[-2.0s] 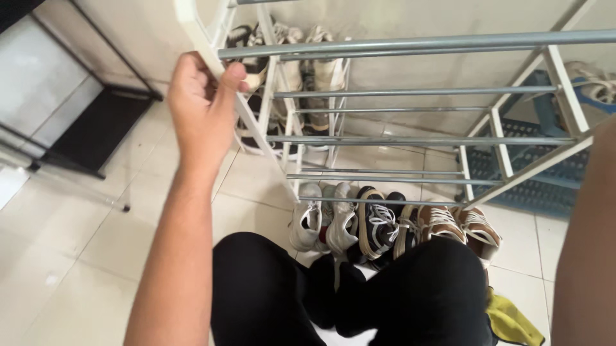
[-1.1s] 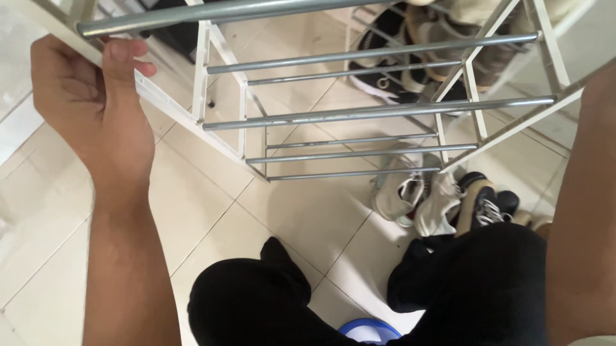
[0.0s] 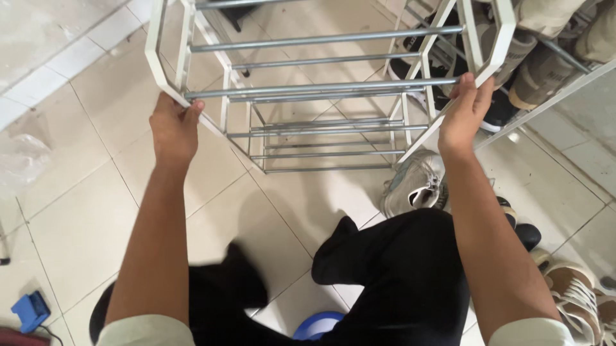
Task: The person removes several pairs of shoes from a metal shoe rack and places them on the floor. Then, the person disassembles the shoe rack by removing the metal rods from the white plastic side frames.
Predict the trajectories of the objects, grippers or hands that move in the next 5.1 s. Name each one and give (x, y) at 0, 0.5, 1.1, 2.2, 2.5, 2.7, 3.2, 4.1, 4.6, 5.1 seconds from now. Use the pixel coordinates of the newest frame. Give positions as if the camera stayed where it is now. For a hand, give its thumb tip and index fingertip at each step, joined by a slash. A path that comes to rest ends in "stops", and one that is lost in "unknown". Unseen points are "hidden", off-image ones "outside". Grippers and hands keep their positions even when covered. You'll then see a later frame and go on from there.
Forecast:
white shoe rack with metal rods: (325, 79) (322, 72) (322, 68) (310, 75) (315, 83) (309, 81) (313, 77) (313, 77) (314, 82) (311, 82)
gray metal rod: (322, 88) (314, 86) (314, 83) (313, 91) (326, 93) (320, 91) (334, 93) (331, 92) (344, 94) (338, 94)
left hand: (197, 101)/(185, 97) (195, 94)/(183, 93) (196, 92)/(183, 84) (196, 116)/(187, 117) (203, 120)/(192, 120) (204, 121)/(170, 98) (198, 115)/(191, 110) (201, 117)/(194, 103) (207, 119)/(205, 104) (205, 117)/(204, 101)
right hand: (471, 74)/(467, 73) (461, 81)/(459, 72) (453, 84)/(452, 74) (448, 67)/(476, 52) (330, 111)/(333, 79) (294, 111)/(281, 85) (220, 130)/(214, 122) (225, 127)/(214, 114) (212, 122)/(226, 128) (227, 128)/(219, 119)

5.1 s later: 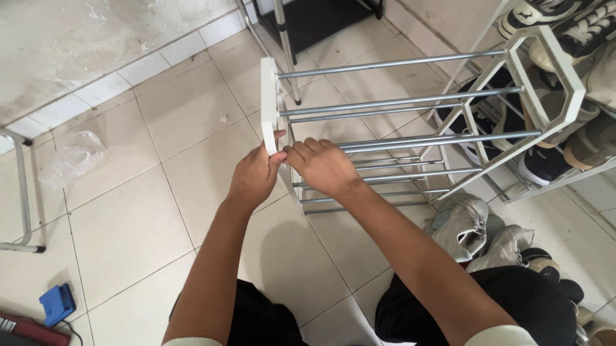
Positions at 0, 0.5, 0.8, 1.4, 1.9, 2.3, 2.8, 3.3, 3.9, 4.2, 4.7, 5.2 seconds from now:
white shoe rack with metal rods: (387, 129) (391, 127) (392, 128) (390, 130) (392, 125) (391, 128) (391, 131) (396, 128) (397, 121) stops
left hand: (283, 150)/(280, 134) (282, 150)/(285, 140) (281, 148)/(283, 136) (282, 152)/(284, 141) (276, 144)/(277, 133) (276, 145)/(275, 132) (282, 144)/(281, 133) (278, 142)/(278, 132) (279, 141)/(279, 129) (275, 143)/(272, 131) (271, 134)/(265, 126) (277, 131)/(278, 126)
right hand: (297, 161)/(292, 152) (275, 156)/(293, 166) (284, 159)/(304, 166) (277, 158)/(292, 170) (324, 156)/(313, 137) (297, 156)/(296, 142) (300, 155)/(312, 157) (301, 156)/(302, 143) (360, 147)/(376, 134) (385, 147)/(393, 134) (353, 147)/(351, 130) (339, 146)/(360, 148)

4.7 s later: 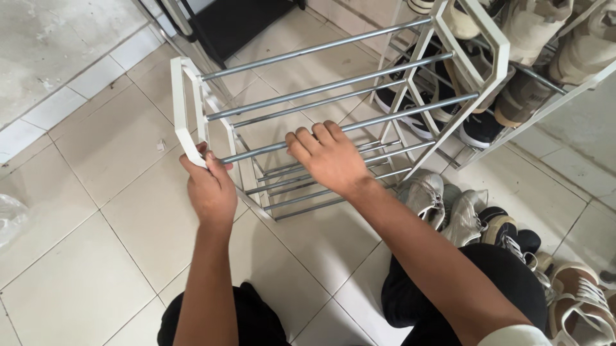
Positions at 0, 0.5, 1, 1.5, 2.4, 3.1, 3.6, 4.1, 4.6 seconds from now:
gray metal rod: (348, 128) (356, 134) (351, 129) (361, 129) (366, 127) (360, 124) (364, 127) (364, 124) (369, 127)
left hand: (210, 155)/(202, 147) (216, 150)/(217, 144) (219, 150)/(224, 149) (224, 153)/(228, 151) (229, 152)/(229, 150) (222, 152)/(220, 144) (233, 162)/(231, 156) (225, 155)/(227, 145) (230, 161)/(232, 153)
right hand: (298, 151)/(292, 135) (284, 153)/(307, 149) (276, 158)/(269, 141) (264, 157)/(284, 158) (246, 161)/(266, 150) (242, 160)/(236, 151) (230, 170)/(235, 159) (249, 165)/(241, 154) (244, 173)/(239, 160)

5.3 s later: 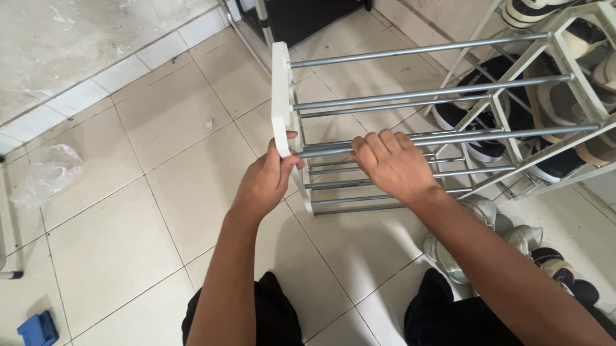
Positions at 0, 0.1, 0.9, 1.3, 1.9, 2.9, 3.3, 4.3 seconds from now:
left hand: (296, 156)/(292, 136) (304, 166)/(293, 141) (304, 164)/(289, 135) (304, 168)/(293, 138) (298, 163)/(289, 136) (294, 159)/(284, 134) stops
right hand: (356, 157)/(364, 144) (347, 159)/(373, 152) (332, 165)/(338, 149) (324, 154)/(362, 168) (311, 165)/(334, 157) (340, 163)/(351, 142) (326, 157)/(361, 167) (304, 157)/(343, 169)

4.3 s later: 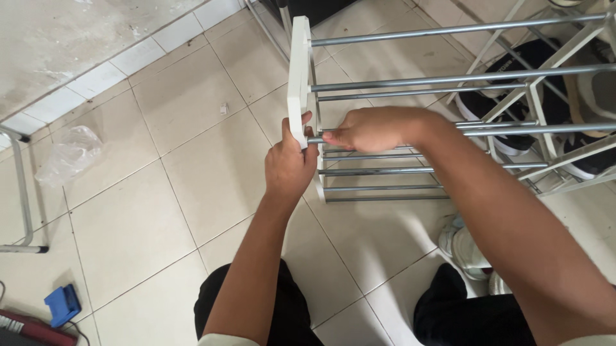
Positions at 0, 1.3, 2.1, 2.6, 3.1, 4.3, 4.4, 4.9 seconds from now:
white shoe rack with metal rods: (443, 113) (437, 116) (439, 112) (436, 107) (430, 105) (410, 113) (408, 112) (414, 113)
gray metal rod: (476, 133) (472, 131) (479, 129) (472, 125) (454, 124) (406, 132) (402, 134) (399, 135)
left hand: (311, 138)/(303, 113) (310, 138)/(304, 111) (315, 138)/(307, 111) (317, 137)/(306, 109) (306, 125)/(291, 106) (537, 148)/(560, 118) (546, 145)/(555, 126) (574, 144)/(543, 133)
right hand: (321, 137)/(361, 151) (310, 145)/(332, 139) (309, 142)/(332, 144) (317, 144)/(332, 143) (439, 153)/(444, 110) (580, 136)/outside (575, 136)/outside (602, 128)/(607, 114)

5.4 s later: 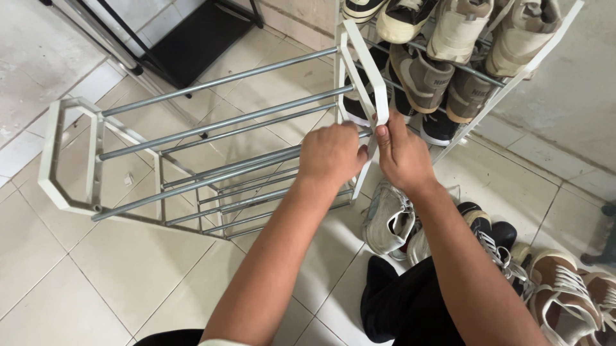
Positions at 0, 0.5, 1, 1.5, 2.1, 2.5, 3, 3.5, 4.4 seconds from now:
gray metal rod: (236, 174) (236, 173) (233, 172) (232, 175) (230, 173) (230, 173) (232, 177) (232, 176) (222, 188)
left hand: (360, 147)/(347, 139) (349, 132)/(348, 135) (356, 147)/(355, 129) (360, 140)/(357, 135) (346, 145)/(342, 136) (352, 144)/(340, 137) (359, 142)/(345, 145) (355, 145)/(354, 132) (354, 147)/(333, 150)
right hand: (380, 125)/(382, 112) (377, 126)/(379, 115) (379, 125)/(381, 113) (378, 124)/(379, 113) (378, 125)/(379, 115) (374, 128)/(378, 112) (372, 132)/(374, 114) stops

